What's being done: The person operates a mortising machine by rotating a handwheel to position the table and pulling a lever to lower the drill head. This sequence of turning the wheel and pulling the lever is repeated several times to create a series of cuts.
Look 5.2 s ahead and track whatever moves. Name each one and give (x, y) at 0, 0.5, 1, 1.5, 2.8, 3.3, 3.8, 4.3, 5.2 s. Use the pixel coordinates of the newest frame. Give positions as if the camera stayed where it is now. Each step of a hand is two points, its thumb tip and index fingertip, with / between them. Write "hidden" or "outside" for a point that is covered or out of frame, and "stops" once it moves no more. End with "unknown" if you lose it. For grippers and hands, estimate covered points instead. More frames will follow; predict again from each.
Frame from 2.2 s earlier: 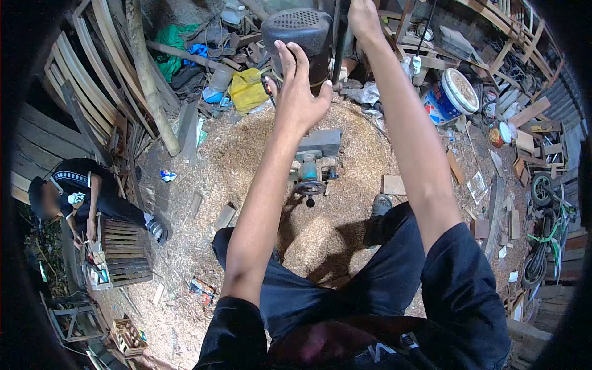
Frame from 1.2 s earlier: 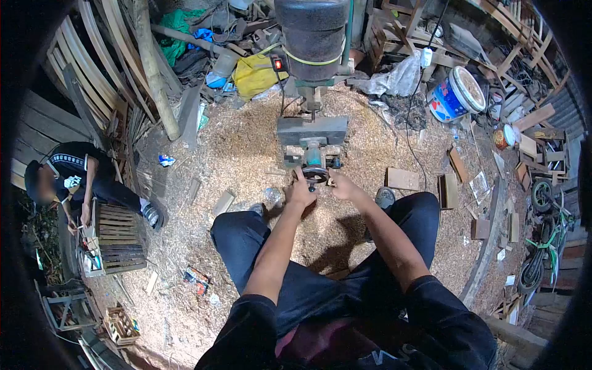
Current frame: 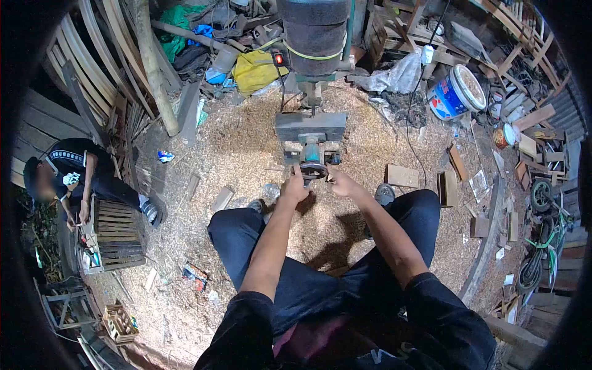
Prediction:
green lever with black grip: (350, 28) (350, 28) (350, 28) outside (362, 24) (363, 25) (365, 34) (366, 39) (380, 46)
left hand: (306, 187)/(293, 164) (308, 183)/(296, 162) (288, 35)/(262, 21) outside (334, 54)/(304, 13) (337, 56)/(306, 13) (335, 59)/(306, 14) (337, 63)/(308, 16) (334, 65)/(312, 17)
right hand: (327, 186)/(325, 167) (331, 180)/(326, 166) (367, 34)/(361, 32) outside outside outside outside outside/(381, 5) (380, 14)/(389, 36)

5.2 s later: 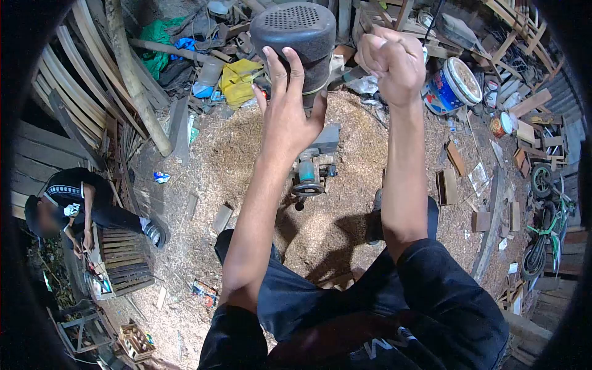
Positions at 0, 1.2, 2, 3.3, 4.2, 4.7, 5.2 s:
green lever with black grip: (370, 60) (335, 38) stops
left hand: (319, 94)/(288, 43) (302, 195)/(279, 176) (304, 207)/(295, 207) (304, 202)/(303, 205) (298, 203)/(297, 203) (292, 206)/(290, 207) (294, 208)/(289, 206)
right hand: (371, 37)/(382, 65) (326, 177)/(323, 158) (323, 199)/(319, 174) stops

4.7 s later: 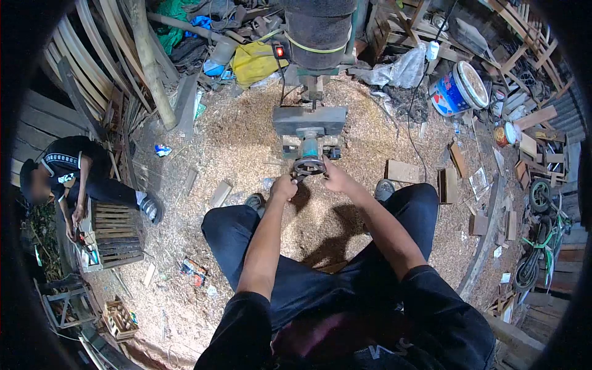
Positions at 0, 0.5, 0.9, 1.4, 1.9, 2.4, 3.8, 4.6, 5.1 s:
green lever with black grip: (352, 25) (352, 25) (352, 25) (352, 25) outside outside (373, 32) (381, 43) (376, 44)
left hand: (295, 183)/(292, 185) (297, 185)/(291, 184) (292, 160)/(290, 157) outside outside outside (336, 56)/(309, 5) unknown
right hand: (322, 181)/(325, 154) (323, 180)/(324, 154) (335, 150)/(334, 147) (374, 2)/(373, 4) outside outside outside/(397, 12) (397, 24)/(403, 45) (395, 36)/(401, 53)

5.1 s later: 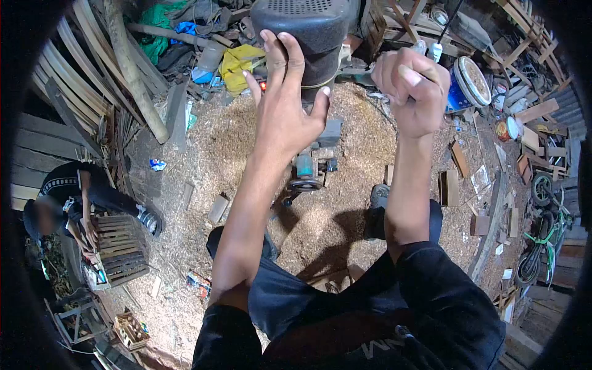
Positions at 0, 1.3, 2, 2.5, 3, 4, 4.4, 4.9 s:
green lever with black grip: (374, 74) (347, 25) (347, 25) (347, 25) (347, 25) outside (378, 53) (383, 68)
left hand: (320, 92)/(286, 29) (292, 201)/(286, 198) (305, 203)/(300, 200) (301, 176)/(301, 169) outside outside (318, 59)/(295, 11) (319, 86)/(307, 27)
right hand: (399, 70)/(405, 91) (344, 152)/(347, 145) (339, 172)/(343, 162) (340, 153)/(341, 146) (371, 15)/(362, 13) outside (402, 17)/(403, 55) (410, 48)/(401, 81)

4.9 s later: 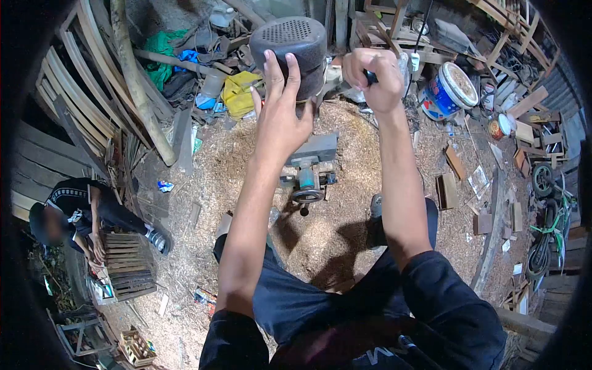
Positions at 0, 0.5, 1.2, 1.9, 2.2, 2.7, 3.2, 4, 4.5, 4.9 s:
green lever with black grip: (356, 79) (359, 94) (344, 44) (329, 50) stops
left hand: (306, 98)/(292, 52) (309, 96)/(295, 53) (306, 87)/(293, 43) (292, 195)/(288, 181) (295, 201)/(297, 184) (295, 205)/(296, 185) (294, 208)/(298, 187) (293, 202)/(301, 188) (296, 206)/(297, 187) (293, 203)/(293, 189)
right hand: (365, 57)/(365, 84) (368, 89)/(369, 107) outside (306, 211)/(317, 177) (301, 216)/(313, 181) (303, 215)/(312, 181) (303, 216)/(313, 183) (309, 214)/(314, 182) (308, 214)/(316, 182) (307, 211)/(320, 180)

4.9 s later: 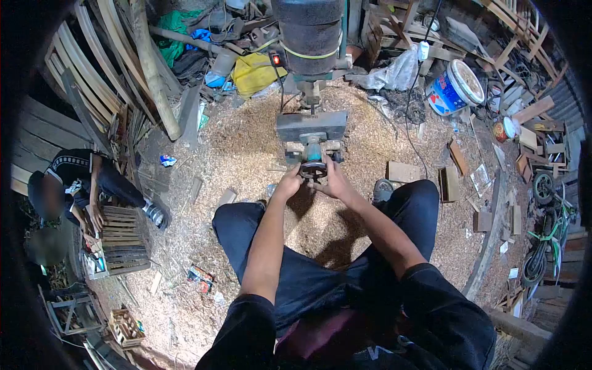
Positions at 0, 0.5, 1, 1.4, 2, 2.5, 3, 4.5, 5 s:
green lever with black grip: (344, 28) (344, 28) outside outside (362, 18) (361, 27) (351, 22) stops
left hand: (298, 176)/(299, 164) (270, 34)/(253, 29) outside outside (288, 6)/(270, 1) (308, 38)/(280, 18) (318, 31)/(279, 13) (309, 160)/(303, 159) (293, 117)/(287, 109)
right hand: (312, 183)/(327, 154) (361, 44)/(369, 43) outside outside outside outside outside (337, 145)/(331, 147) (371, 104)/(359, 103)

